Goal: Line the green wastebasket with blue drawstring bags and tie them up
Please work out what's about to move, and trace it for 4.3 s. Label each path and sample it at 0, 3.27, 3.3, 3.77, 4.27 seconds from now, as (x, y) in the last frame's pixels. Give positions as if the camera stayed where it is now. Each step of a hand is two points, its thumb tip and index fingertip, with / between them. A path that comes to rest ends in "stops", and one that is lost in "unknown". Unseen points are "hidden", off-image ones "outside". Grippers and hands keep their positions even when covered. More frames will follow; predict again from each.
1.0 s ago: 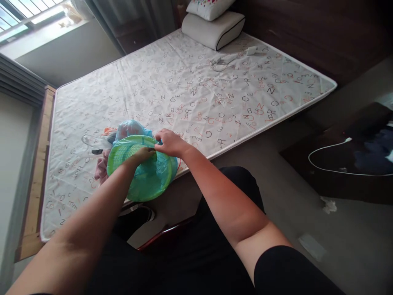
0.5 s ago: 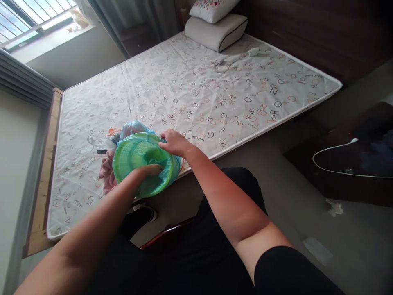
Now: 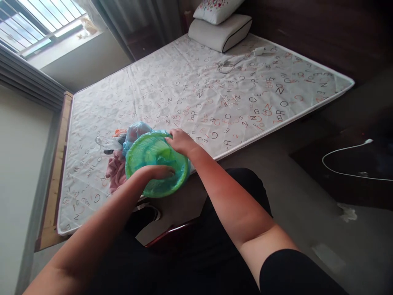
green plastic wastebasket: (157, 164) (137, 133) (137, 133) (137, 133) (154, 130)
blue drawstring bag: (160, 162) (139, 131) (139, 131) (139, 131) (155, 128)
translucent white plastic bag: (109, 145) (97, 125) (101, 120) (156, 129) (159, 129)
right hand: (165, 137)/(168, 137) (126, 135)/(121, 132) (128, 132)/(122, 126) (172, 121)/(167, 119) (182, 131)/(182, 132)

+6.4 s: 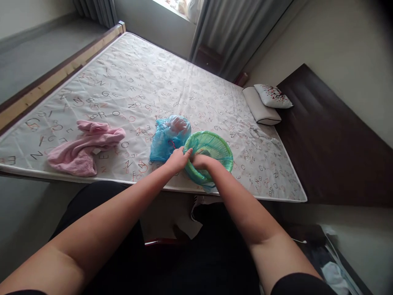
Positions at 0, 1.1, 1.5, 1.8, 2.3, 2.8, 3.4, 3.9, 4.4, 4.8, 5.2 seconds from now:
green plastic wastebasket: (209, 158) (211, 155) (210, 154) (210, 152) (201, 146) (206, 150) stops
blue drawstring bag: (210, 156) (212, 154) (210, 153) (210, 148) (200, 145) (208, 145) (218, 149) (222, 141) (211, 139) (222, 142) (219, 146)
translucent white plastic bag: (204, 153) (212, 156) (212, 156) (212, 156) (212, 156) (212, 156) (212, 156) (212, 156) (212, 156) (212, 156) hidden
left hand: (191, 150)/(189, 151) (185, 155)/(182, 154) (178, 137)/(176, 139) (181, 134)/(181, 135) (179, 145)/(178, 137) (185, 148)/(185, 141) (193, 146)/(194, 147) (178, 126)/(181, 128) unknown

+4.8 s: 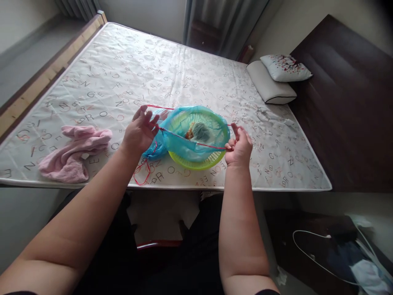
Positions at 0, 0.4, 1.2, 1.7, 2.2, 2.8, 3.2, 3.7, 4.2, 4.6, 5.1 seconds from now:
blue drawstring bag: (194, 134) (187, 141) (177, 147) (178, 144) (185, 136) (189, 138) (188, 148) (186, 145) (183, 144) (181, 144) (188, 150)
left hand: (145, 107)/(146, 107) (139, 99)/(144, 101) (138, 100)/(145, 102) (132, 94)/(139, 94) (125, 92)/(137, 97) (147, 99)/(143, 83) (183, 128)/(184, 123) (198, 148)/(199, 147) (205, 154)/(208, 152) (209, 161)/(201, 163) (201, 147)/(196, 135)
right hand: (238, 128)/(239, 127) (229, 127)/(231, 118) (188, 141)/(198, 145) (203, 132)/(207, 139) (246, 121)/(239, 118) (262, 115)/(264, 106) (200, 120)/(198, 120) (221, 111)/(219, 121) (218, 109)/(208, 122) (215, 111)/(201, 125) (217, 110)/(206, 125)

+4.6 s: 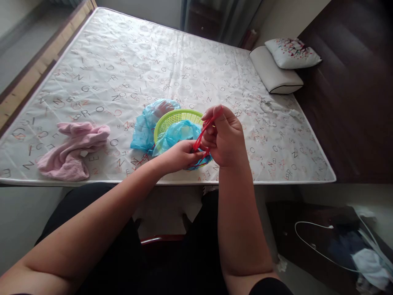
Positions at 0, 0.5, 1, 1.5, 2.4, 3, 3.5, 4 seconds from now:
blue drawstring bag: (182, 139) (190, 145) (186, 142) (181, 140) (191, 145) (188, 143) (186, 144) (190, 147)
left hand: (212, 157)/(204, 158) (204, 141)/(198, 129) (201, 144)/(205, 141) (213, 161)/(213, 162) (186, 121)/(182, 129) (177, 117)/(175, 124) (181, 121)/(179, 131) (184, 128)/(183, 140)
right hand: (220, 100)/(203, 117) (222, 99)/(209, 117) (208, 107)/(209, 118) (194, 119)/(198, 123) (220, 112)/(219, 111) (196, 135)/(188, 135) (192, 130)/(190, 128) (194, 124)/(195, 114)

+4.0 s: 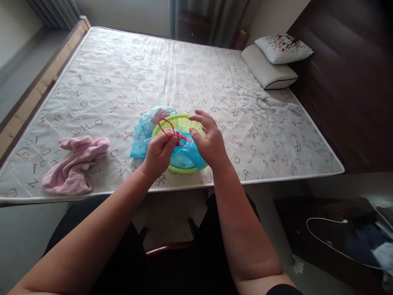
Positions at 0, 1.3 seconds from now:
left hand: (178, 135)/(179, 146) (187, 140)/(185, 155)
right hand: (189, 129)/(189, 119) (215, 111)/(205, 126)

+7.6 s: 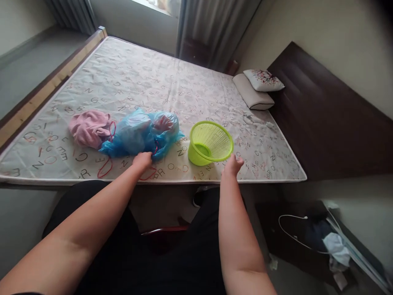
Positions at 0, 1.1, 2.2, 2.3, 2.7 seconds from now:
left hand: (153, 161)/(154, 158) (165, 147)/(167, 144) (171, 147)/(167, 153) (174, 148)/(169, 151) (176, 148)/(170, 151)
right hand: (232, 154)/(239, 152) (174, 144)/(175, 146) (174, 145)/(175, 147) (171, 146)/(173, 149) (173, 149)/(174, 151)

